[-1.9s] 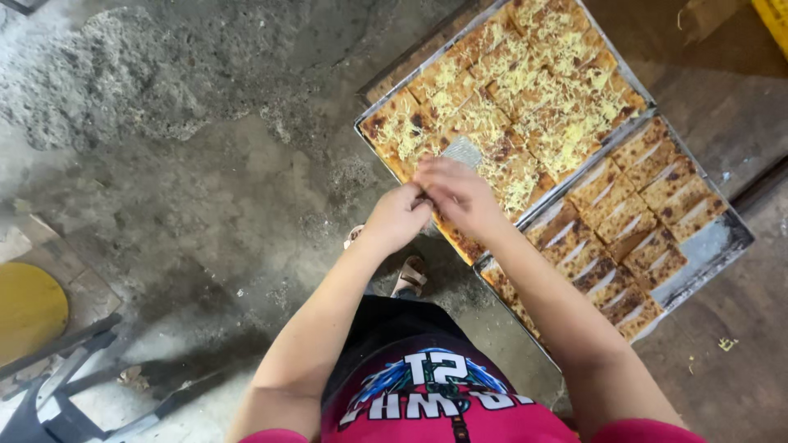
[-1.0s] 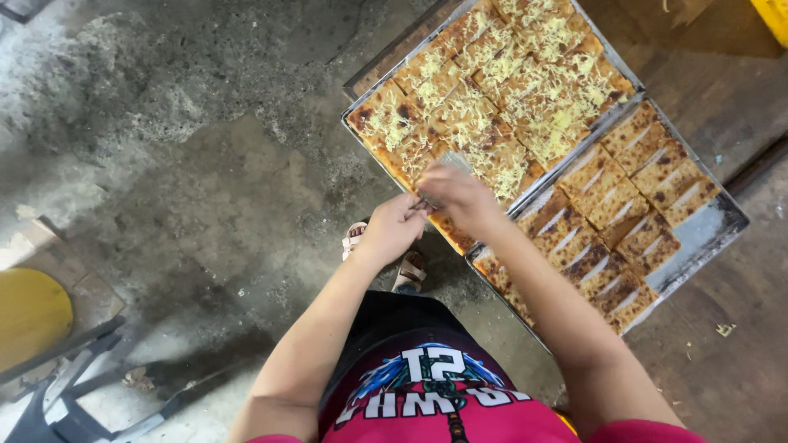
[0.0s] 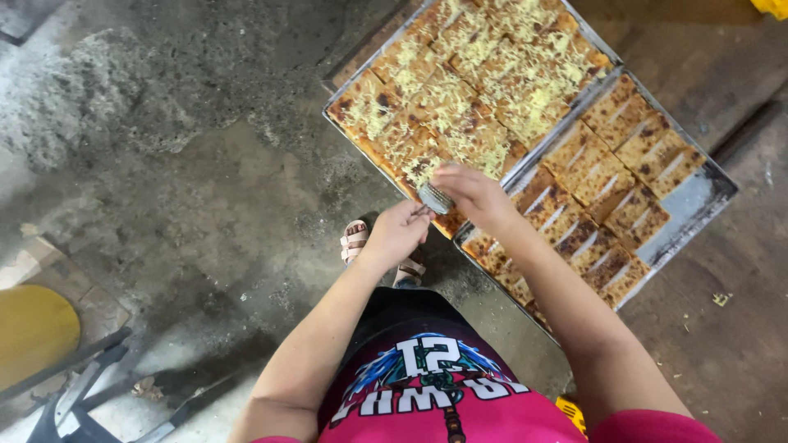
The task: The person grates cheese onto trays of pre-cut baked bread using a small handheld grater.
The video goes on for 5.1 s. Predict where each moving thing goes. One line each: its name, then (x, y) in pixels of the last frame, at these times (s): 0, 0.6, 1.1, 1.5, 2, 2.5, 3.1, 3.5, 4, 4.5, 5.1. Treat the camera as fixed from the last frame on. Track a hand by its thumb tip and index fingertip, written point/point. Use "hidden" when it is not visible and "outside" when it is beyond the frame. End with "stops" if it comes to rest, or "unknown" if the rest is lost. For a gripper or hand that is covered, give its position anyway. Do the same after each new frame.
small metal handheld grater: (437, 196) (457, 177) (445, 191) (437, 150) (488, 105) (453, 115) (562, 169) (584, 138) (599, 121) (639, 103) (639, 105)
small pale yellow cheese piece: hidden hidden hidden (530, 155) (576, 210) (566, 255) (636, 224) (627, 133) hidden hidden hidden
left hand: (428, 217)/(431, 217) (434, 217)/(437, 219) (439, 206)/(440, 215) (435, 182)/(443, 160) (467, 147)/(460, 124) (424, 145)/(421, 134) (526, 195)/(527, 193) (558, 174)/(557, 174) (585, 144)/(584, 145) (614, 131)/(608, 138) (615, 130)/(611, 136)
right hand: (447, 194)/(430, 183) (448, 201)/(434, 188) (460, 183)/(444, 178) (547, 150)/(535, 142) (574, 191)/(547, 177) (602, 257)/(579, 234) (644, 241)/(644, 206) (618, 142)/(627, 117) (616, 112)/(622, 87) (637, 106)/(636, 89) (637, 110)/(631, 95)

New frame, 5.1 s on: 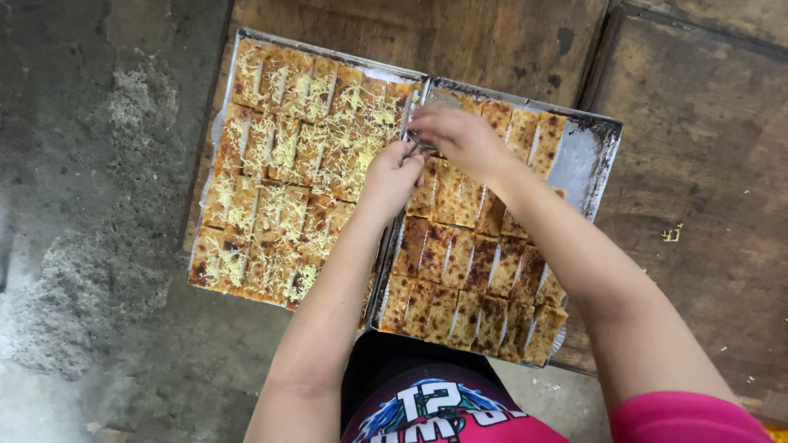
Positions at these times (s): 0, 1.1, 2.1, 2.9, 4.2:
small metal handheld grater: (431, 123) (446, 142) (460, 129) (476, 126) (515, 141)
left hand: (422, 159)/(426, 163) (440, 165)/(440, 172) (458, 165)/(455, 169) (473, 168)/(468, 171) (498, 187)/(494, 186)
right hand: (431, 130)/(417, 120) (447, 132)/(432, 117) (456, 122)/(445, 109) (477, 123)/(460, 118) (533, 96)/(524, 99)

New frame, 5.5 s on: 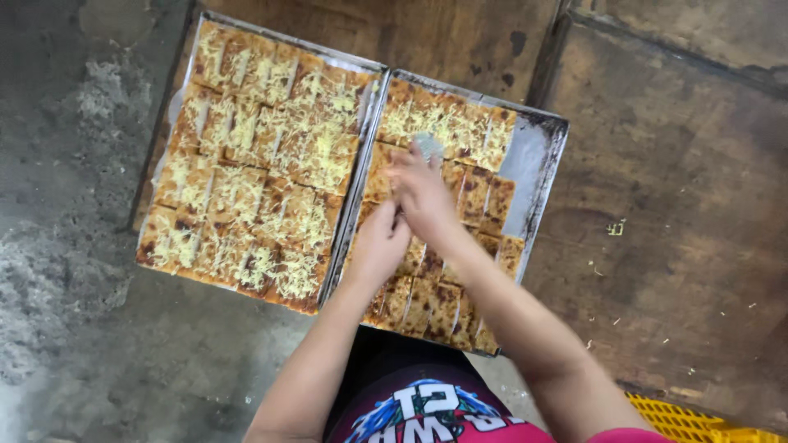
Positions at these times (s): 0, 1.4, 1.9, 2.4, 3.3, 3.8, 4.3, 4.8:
small metal handheld grater: (421, 158) (413, 160) (427, 149) (436, 178) (445, 174) (458, 184) (459, 176) (426, 183)
left hand: (405, 213)/(402, 201) (396, 209)/(398, 202) (408, 199)/(405, 202) (421, 217)/(422, 209) (434, 213)/(435, 205) (449, 219)/(446, 215) (448, 213)/(449, 207) (413, 227)/(412, 218)
right hand: (402, 172)/(390, 167) (391, 155)/(383, 142) (400, 164)/(392, 138) (460, 138)/(453, 120) (450, 135)/(440, 121) (455, 157)/(441, 133) (460, 154)/(447, 125) (404, 199)/(388, 165)

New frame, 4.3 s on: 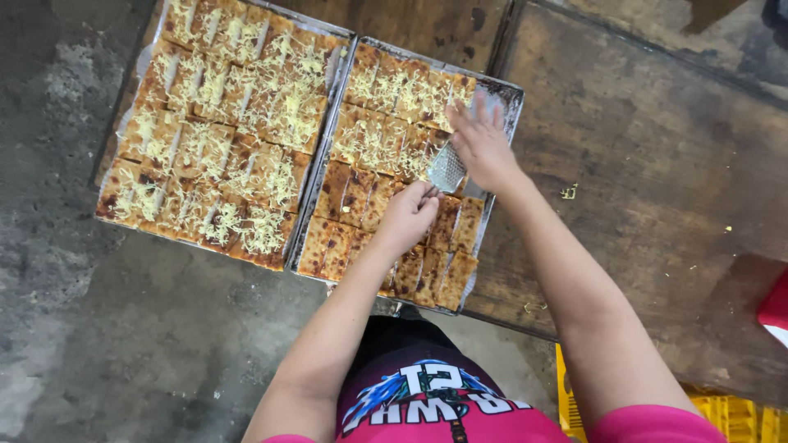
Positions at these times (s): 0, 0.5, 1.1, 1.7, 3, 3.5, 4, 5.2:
small metal handheld grater: (448, 165) (418, 171) (332, 199) (368, 203) hidden hidden (204, 233) (260, 231)
larger yellow cheese block: hidden hidden hidden hidden hidden outside (604, 307) (266, 205)
left hand: (438, 199)/(438, 194) (404, 213)/(403, 205) (324, 236)/(330, 233) (338, 243)/(336, 250) unknown
right hand: (449, 146)/(437, 120) (398, 185)/(383, 152) (333, 203)/(317, 175) (356, 250)/(354, 214) (738, 344)/(737, 361) outside (636, 311)/(613, 292) (245, 229)/(261, 216)

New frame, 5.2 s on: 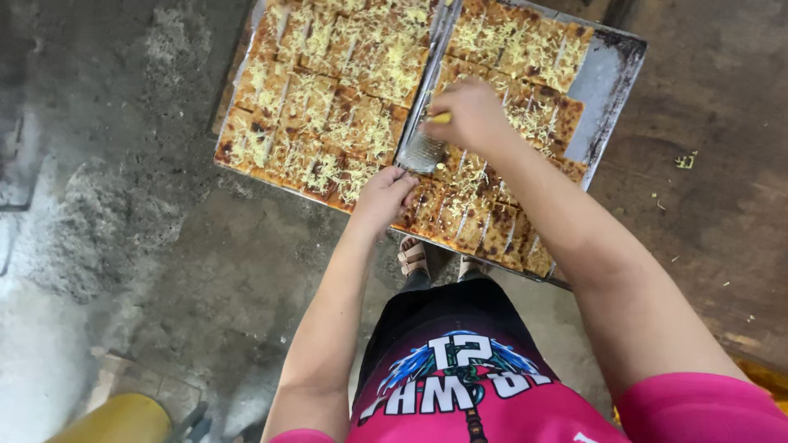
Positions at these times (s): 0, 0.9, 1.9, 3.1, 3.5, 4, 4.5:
small metal handheld grater: (422, 148) (449, 156) (457, 152) (451, 143) (468, 149) (469, 147) (468, 156)
larger yellow cheese block: (440, 118) (469, 127) (473, 131) (508, 88) (482, 125) (470, 164) (477, 140)
left hand: (412, 179)/(414, 186) (440, 184)/(439, 189) (451, 179)/(449, 187) (449, 181)/(447, 185) (462, 187)/(460, 189) (463, 183)/(465, 192) (462, 178)/(461, 190)
right hand: (416, 142)/(431, 130) (441, 133)/(454, 133) (457, 125)/(468, 124) (514, 76)/(496, 85) (473, 141)/(469, 119) (468, 163)/(458, 155) (471, 150)/(457, 139)

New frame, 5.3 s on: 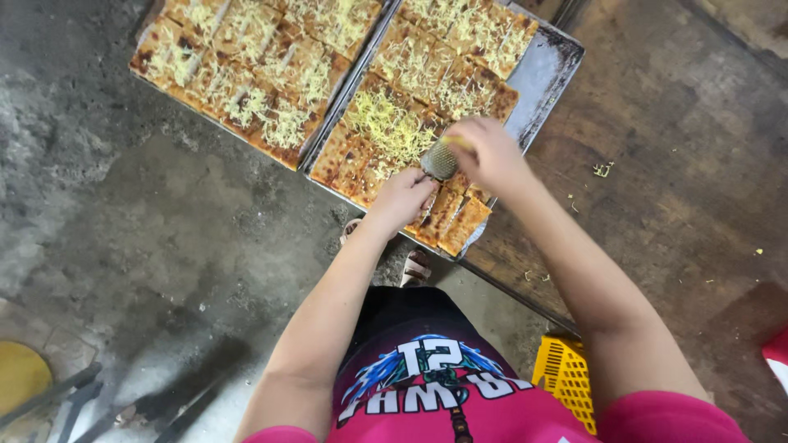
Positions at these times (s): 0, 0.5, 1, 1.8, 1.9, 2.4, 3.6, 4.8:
small metal handheld grater: (442, 158) (444, 149) (464, 158) (476, 161) (480, 157) (479, 166) (319, 138) (348, 127)
larger yellow cheese block: (458, 143) (467, 134) (479, 171) (532, 136) (520, 147) (495, 162) (319, 134) hidden
left hand: (434, 184)/(430, 193) (431, 177)/(428, 186) (457, 191)/(455, 195) (462, 188)/(458, 190) (467, 191)/(463, 195) (469, 194)/(465, 199) (320, 160)/(321, 170) (337, 167)/(341, 172)
right hand: (449, 153)/(446, 143) (459, 139)/(460, 125) (476, 171)/(475, 157) (508, 145)/(511, 131) (504, 159)/(504, 145) (487, 165)/(486, 152) (319, 141)/(303, 125) (347, 138)/(325, 123)

